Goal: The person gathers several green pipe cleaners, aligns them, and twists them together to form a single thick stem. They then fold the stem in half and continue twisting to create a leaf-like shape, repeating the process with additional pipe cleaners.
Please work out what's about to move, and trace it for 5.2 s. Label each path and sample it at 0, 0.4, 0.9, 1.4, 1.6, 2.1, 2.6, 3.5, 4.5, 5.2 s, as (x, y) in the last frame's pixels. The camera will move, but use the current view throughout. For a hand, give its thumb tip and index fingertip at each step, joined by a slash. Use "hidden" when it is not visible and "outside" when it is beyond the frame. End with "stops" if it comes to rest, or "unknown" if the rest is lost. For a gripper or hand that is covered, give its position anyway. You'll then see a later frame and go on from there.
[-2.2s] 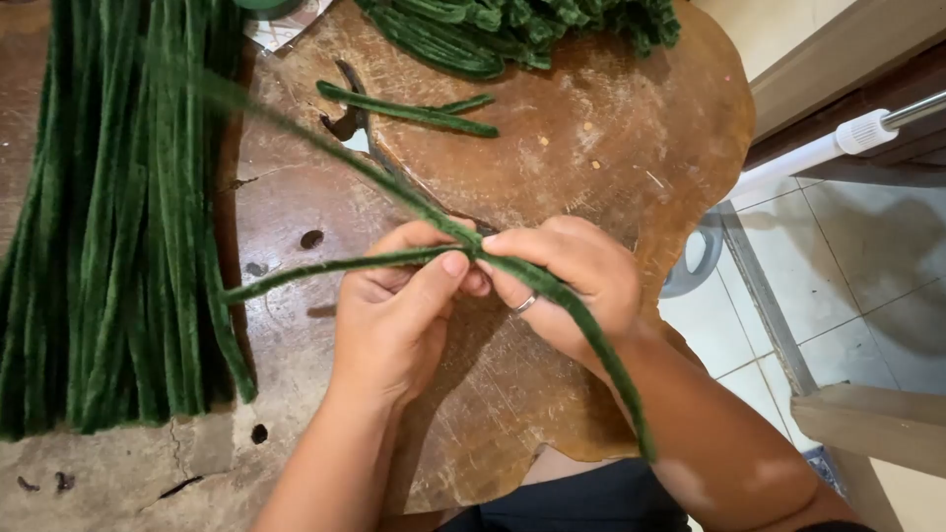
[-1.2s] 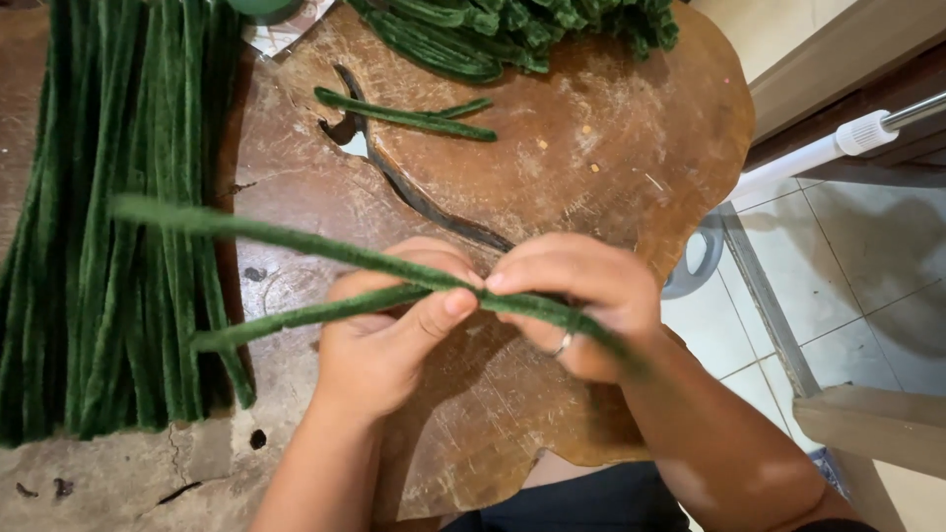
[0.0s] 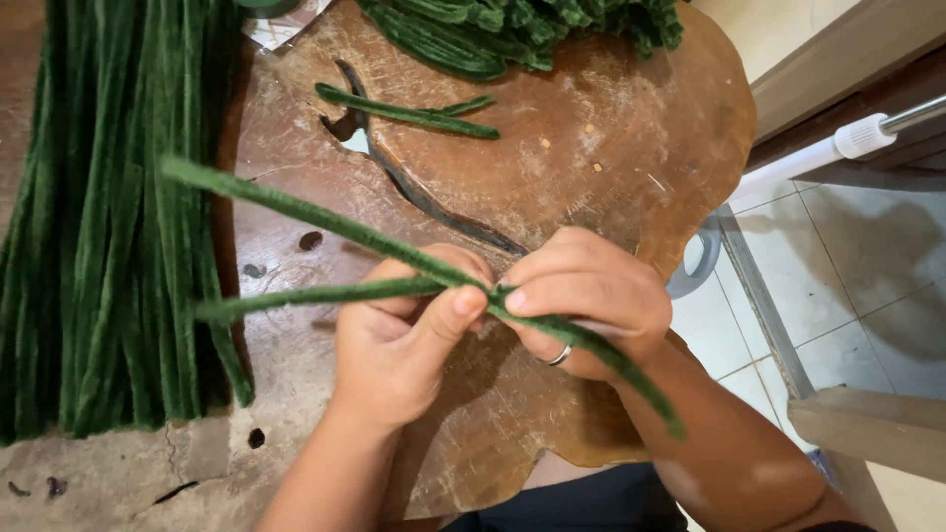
bunch of twisted green pipe cleaners: (488, 294) (475, 272) (467, 266) (382, 243) (394, 234) (437, 238) (477, 281) (500, 305) (491, 309) (226, 187)
bent green pipe cleaner: (421, 115) (421, 115) (421, 115) (408, 122) (429, 101) (432, 184) (464, 191) (519, 249) (556, 197) (618, 160)
left hand: (480, 291)/(487, 303) (459, 266)/(471, 293) (467, 269)/(473, 269) (374, 241)/(395, 237) (392, 226)/(406, 223) (440, 232)/(453, 234) (485, 288)/(496, 288) (503, 306)/(517, 309) (493, 313)/(498, 340) (205, 201)/(209, 180)
right hand: (511, 318)/(510, 300) (513, 306)/(498, 277) (495, 282)/(493, 283) (462, 138)/(460, 126) (481, 175)/(479, 155) (504, 207)/(494, 193) (522, 211)/(509, 185) (528, 238)/(519, 154) (564, 211)/(552, 200) (615, 162)/(616, 140)

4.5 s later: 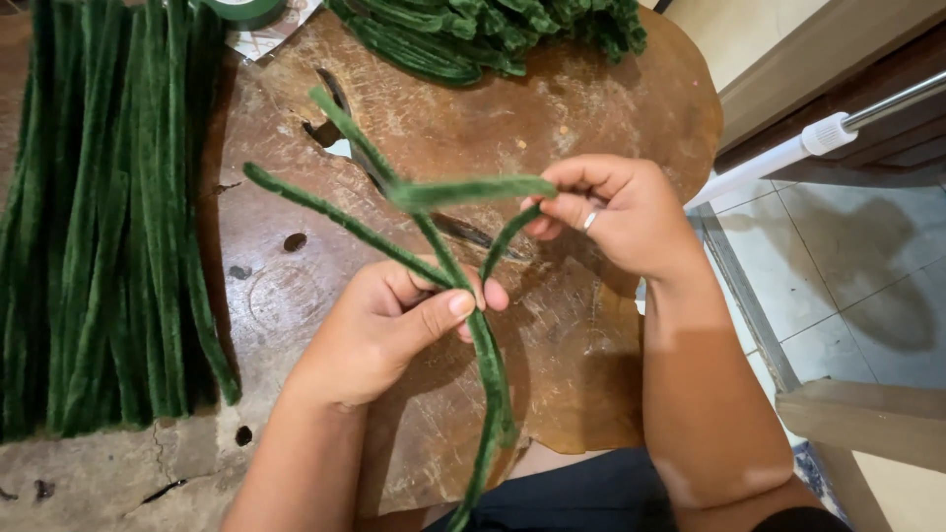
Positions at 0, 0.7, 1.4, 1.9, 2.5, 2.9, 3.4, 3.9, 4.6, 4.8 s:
bunch of twisted green pipe cleaners: (470, 299) (214, 190) (269, 189) (358, 146) (336, 137) (352, 105) (268, 76) (265, 59) (452, 155) (443, 172)
bent green pipe cleaner: (529, 192) (586, 156) (538, 167) (560, 137) (502, 180) (530, 183) (545, 169) (541, 147) (512, 163) (500, 166)
left hand: (471, 302)/(478, 328) (193, 203)/(197, 183) (241, 205)/(251, 198) (334, 157)/(343, 153) (320, 136)/(322, 142) (344, 103)/(364, 136) (254, 60)/(258, 81) (240, 55)/(255, 69) (452, 147)/(457, 164) (436, 172)/(440, 168)
right hand: (540, 207)/(528, 197) (586, 159)/(586, 139) (536, 179)/(531, 164) (540, 165)/(540, 150) (504, 203)/(500, 183) (523, 199)/(519, 183) (531, 184)/(532, 170) (526, 170)/(530, 159) (501, 206)/(512, 177) (508, 223)/(518, 187)

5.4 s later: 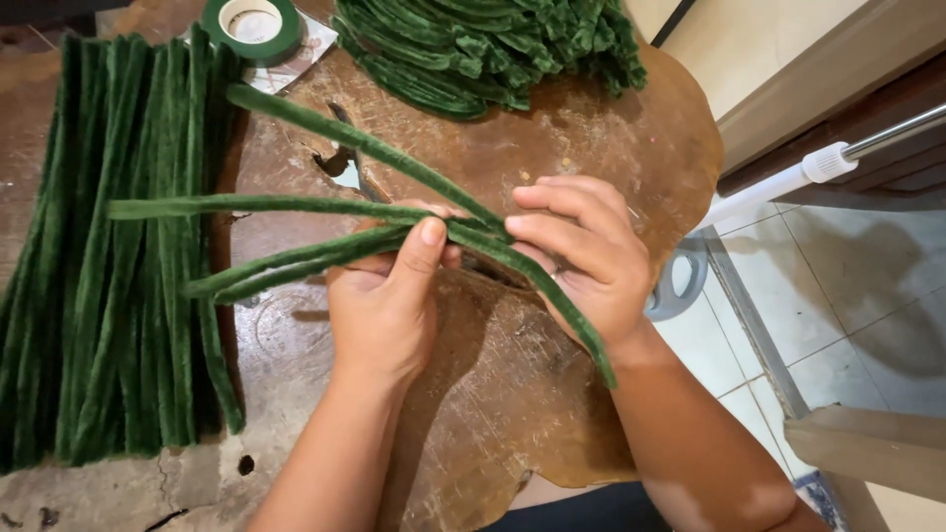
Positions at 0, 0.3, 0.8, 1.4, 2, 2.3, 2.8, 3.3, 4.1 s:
bunch of twisted green pipe cleaners: (440, 223) (467, 238) (476, 242) (479, 250) (484, 247) (473, 254) (486, 259) (485, 259) (485, 247)
bent green pipe cleaner: (485, 219) (485, 222) (495, 227) (472, 240) (469, 235) hidden hidden hidden hidden
left hand: (434, 226)/(446, 217) (459, 243)/(467, 232) (467, 246)/(476, 245) (477, 259)/(475, 255) (489, 255)/(481, 252) (466, 260)/(476, 248) (481, 269)/(491, 275) (486, 266)/(493, 234) (495, 259)/(497, 238)
right hand: (511, 247)/(509, 223) (512, 263)/(508, 235) (510, 249)/(512, 221) (512, 275)/(515, 245) (499, 267)/(505, 239) (504, 268)/(495, 249) (509, 270)/(491, 247) (498, 268)/(486, 247) (497, 256)/(491, 240)

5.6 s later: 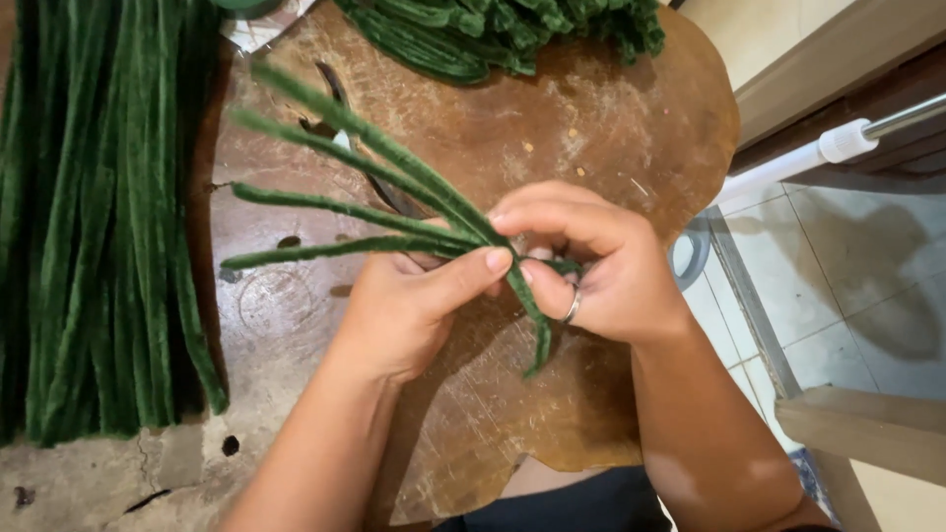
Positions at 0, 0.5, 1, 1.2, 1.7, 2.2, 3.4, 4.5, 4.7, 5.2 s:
bunch of twisted green pipe cleaners: (497, 245) (495, 244) (499, 244) (499, 244) (478, 217) (485, 218) (486, 231) (466, 224) (475, 224) (442, 207)
left hand: (502, 256)/(493, 272) (501, 258)/(513, 224) (508, 263)/(508, 246) (509, 259)/(519, 245) (492, 225)/(482, 236) (478, 219)/(476, 223) (494, 238)/(494, 272) (463, 220)/(462, 239) (467, 222)/(465, 252) (441, 204)/(449, 227)
right hand: (519, 258)/(499, 226) (521, 265)/(502, 224) (520, 267)/(509, 233) (511, 263)/(509, 236) (465, 261)/(486, 221) (497, 229)/(506, 223) (503, 250)/(511, 233) (513, 237)/(513, 233) (507, 228)/(507, 233) (573, 214)/(535, 262)

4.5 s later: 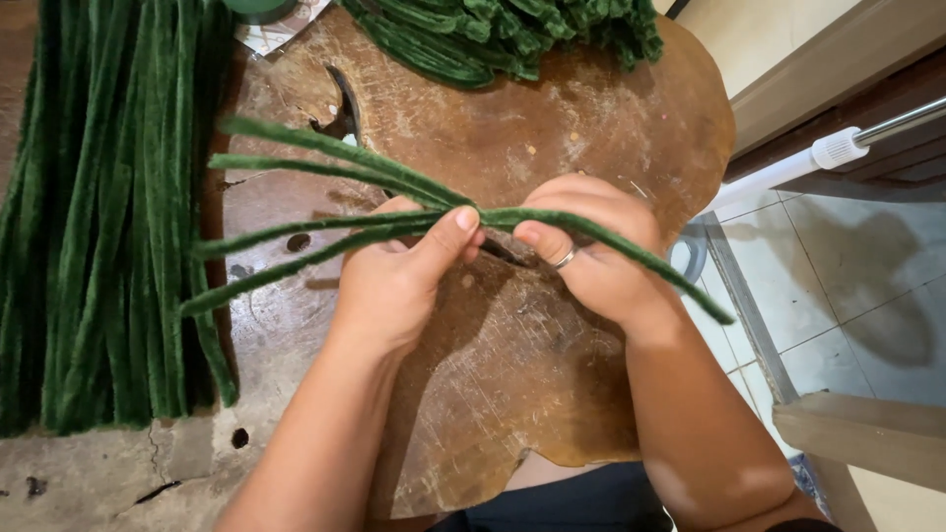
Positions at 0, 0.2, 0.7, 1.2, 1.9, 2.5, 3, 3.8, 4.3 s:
bunch of twisted green pipe cleaners: (473, 216) (481, 217) (449, 199) (465, 209) (471, 217) (483, 217) (486, 216) (471, 208) (488, 220)
left hand: (470, 212)/(468, 231) (474, 214)/(472, 244) (449, 196)/(456, 220) (465, 206)/(464, 226) (471, 218)/(476, 257) (480, 222)/(448, 255) (484, 219)/(480, 221) (476, 210)/(450, 240) (490, 203)/(468, 231)
right hand: (519, 227)/(519, 225) (513, 219)/(512, 225) (578, 205)/(539, 253) (496, 221)/(481, 202) (502, 234)/(489, 218) (507, 216)/(509, 230) (508, 226)/(503, 214) (488, 226)/(489, 219) (508, 226)/(513, 243)

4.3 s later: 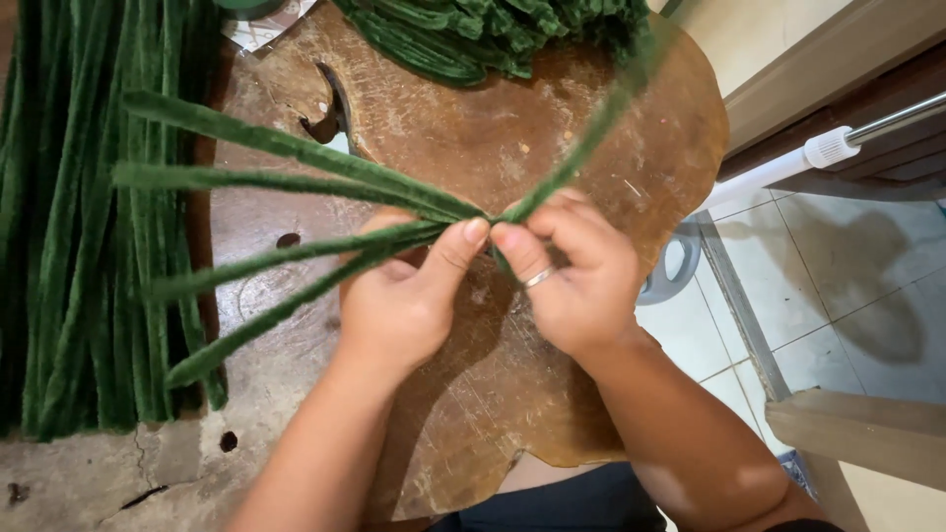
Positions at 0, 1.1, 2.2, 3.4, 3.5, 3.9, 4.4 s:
bunch of twisted green pipe cleaners: (482, 220) (485, 235) (499, 189) (546, 175) (545, 170) (539, 168) (608, 177)
left hand: (484, 203)/(462, 231) (493, 250)/(483, 243) (459, 218)/(455, 200) (489, 238)/(513, 241) (496, 246)/(522, 239) (496, 250)/(509, 260) (540, 297)/(531, 301)
right hand: (502, 226)/(507, 243) (499, 238)/(504, 237) (490, 203)/(508, 197) (509, 181)/(479, 185) (505, 182)/(476, 185) (541, 163)/(501, 194) (563, 160)/(573, 218)

